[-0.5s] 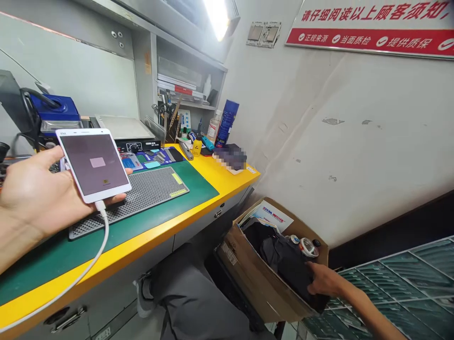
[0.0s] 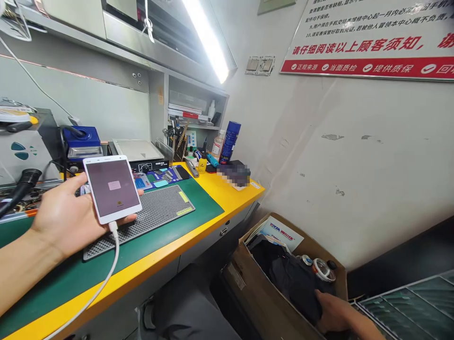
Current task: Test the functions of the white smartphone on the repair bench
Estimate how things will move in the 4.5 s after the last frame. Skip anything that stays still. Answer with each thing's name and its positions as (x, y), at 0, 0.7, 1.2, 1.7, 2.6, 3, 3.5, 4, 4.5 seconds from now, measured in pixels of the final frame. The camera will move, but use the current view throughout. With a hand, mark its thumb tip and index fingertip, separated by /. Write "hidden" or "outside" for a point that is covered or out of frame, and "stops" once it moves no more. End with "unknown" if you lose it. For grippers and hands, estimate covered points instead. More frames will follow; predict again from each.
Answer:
white smartphone: (113, 188) (113, 189) (113, 188) (114, 188) (104, 180) (96, 174) (98, 176) (105, 181) (106, 181)
white charging cable: (96, 295) (106, 283) (105, 285) (101, 295) (81, 302) (91, 269) (93, 262) (99, 263) (102, 262)
black smartphone: (233, 174) (236, 174) (231, 170) (216, 184) (221, 188) stops
left hand: (97, 171)/(127, 171) (97, 175)/(130, 178) (97, 173)/(131, 178) (97, 174)/(134, 178) (82, 160)/(126, 169) (76, 158)/(120, 166) (79, 157)/(122, 168) (86, 163)/(126, 170) (81, 163)/(127, 175)

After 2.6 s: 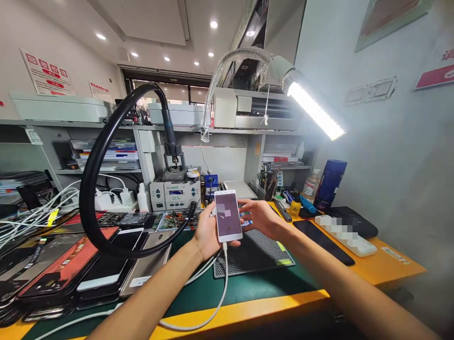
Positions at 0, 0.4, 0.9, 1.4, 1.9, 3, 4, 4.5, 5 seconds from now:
white smartphone: (228, 216) (223, 211) (225, 213) (226, 217) (227, 217) (228, 220) (229, 219) (234, 213) (236, 213)
white charging cable: (213, 316) (219, 289) (221, 284) (222, 286) (224, 286) (225, 295) (221, 304) (210, 297) (167, 318)
left hand: (220, 201)/(240, 210) (216, 199)/(236, 207) (218, 199)/(237, 208) (219, 203)/(238, 210) (217, 202)/(238, 214) (220, 204)/(241, 216) (221, 204)/(241, 215) (215, 205)/(217, 215) (240, 238)/(236, 251)
right hand: (243, 209)/(235, 204) (235, 215)/(223, 207) (238, 218)/(225, 207) (233, 220)/(226, 212) (239, 201)/(227, 211) (238, 201)/(229, 214) (238, 203)/(227, 213) (244, 197)/(230, 206) (243, 202)/(230, 202)

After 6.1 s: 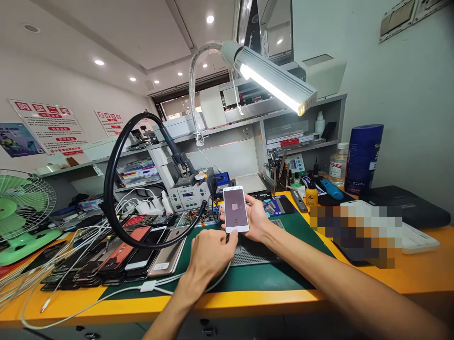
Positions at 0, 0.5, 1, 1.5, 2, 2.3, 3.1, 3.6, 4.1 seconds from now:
white charging cable: (216, 282) (213, 287) (218, 288) (216, 292) (219, 281) (220, 275) (221, 277) (219, 278) (216, 284)
left hand: (233, 233)/(223, 254) (218, 197)/(226, 206) (225, 203)/(227, 214) (225, 203)/(233, 212) (241, 219)/(235, 216) (240, 220)/(240, 209) (243, 222)/(241, 216) (244, 220)/(237, 219) (244, 222)/(234, 219)
right hand: (240, 195)/(226, 203) (239, 196)/(227, 202) (234, 200)/(225, 208) (235, 204)/(229, 207) (232, 198)/(225, 205) (231, 193)/(228, 204) (232, 192)/(233, 207) (232, 196)/(231, 209) (232, 199)/(231, 210)

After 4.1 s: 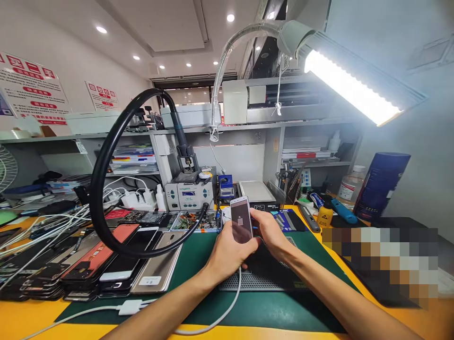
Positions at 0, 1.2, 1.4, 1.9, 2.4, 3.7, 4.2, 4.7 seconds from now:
white smartphone: (241, 222) (229, 218) (229, 218) (227, 215) (232, 216) (243, 229) stops
white charging cable: (224, 316) (219, 316) (215, 321) (212, 321) (222, 322) (234, 320) (230, 319) (229, 318)
left hand: (261, 239)/(246, 232) (233, 222)/(243, 221) (231, 210)/(245, 218) (228, 206)/(245, 212) (237, 218)/(252, 216) (244, 226)/(267, 236) (243, 222)/(266, 238) (242, 220)/(265, 236)
right hand: (247, 209)/(244, 221) (254, 204)/(243, 211) (253, 204)/(245, 210) (230, 235)/(240, 201) (232, 230)/(245, 194) (255, 196)/(258, 217) (252, 199)/(254, 217) (252, 200)/(254, 217)

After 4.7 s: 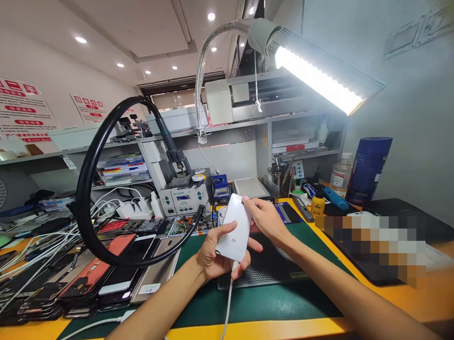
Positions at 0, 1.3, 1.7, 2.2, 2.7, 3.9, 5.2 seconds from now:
white smartphone: (234, 229) (235, 228) (235, 228) (232, 229) (245, 233) (237, 222) (236, 221)
white charging cable: (227, 316) (226, 318) (231, 318) (229, 320) (230, 320) (218, 322) (218, 319)
left hand: (234, 219)/(258, 232) (235, 220)/(258, 230) (251, 226)/(252, 247) (232, 211)/(246, 231) unknown
right hand: (243, 198)/(247, 214) (248, 193)/(250, 212) (249, 193)/(238, 202) (250, 193)/(240, 203) (252, 191)/(240, 208) (242, 205)/(234, 207) (241, 205)/(234, 211)

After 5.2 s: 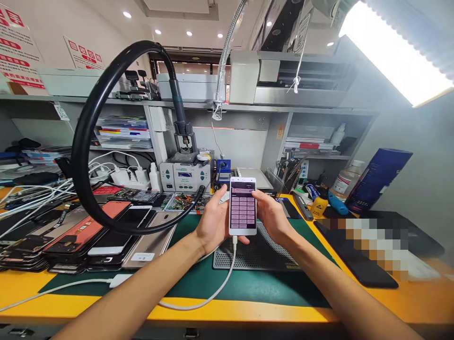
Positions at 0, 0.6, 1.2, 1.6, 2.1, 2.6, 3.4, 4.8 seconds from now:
left hand: (229, 188)/(254, 196) (239, 198)/(252, 201) (230, 190)/(253, 194) (235, 197)/(252, 199) (232, 193)/(252, 196) (232, 196)/(253, 196) (237, 198)/(252, 200) (234, 194)/(253, 196)

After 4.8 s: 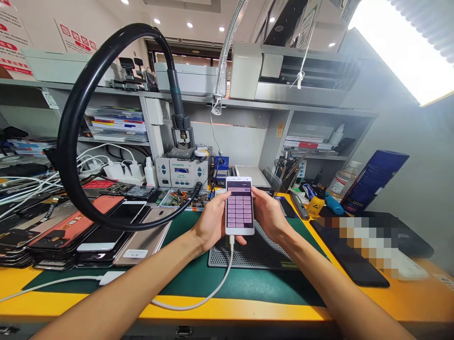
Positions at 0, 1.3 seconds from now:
right hand: (250, 186)/(234, 190) (243, 197)/(237, 196)

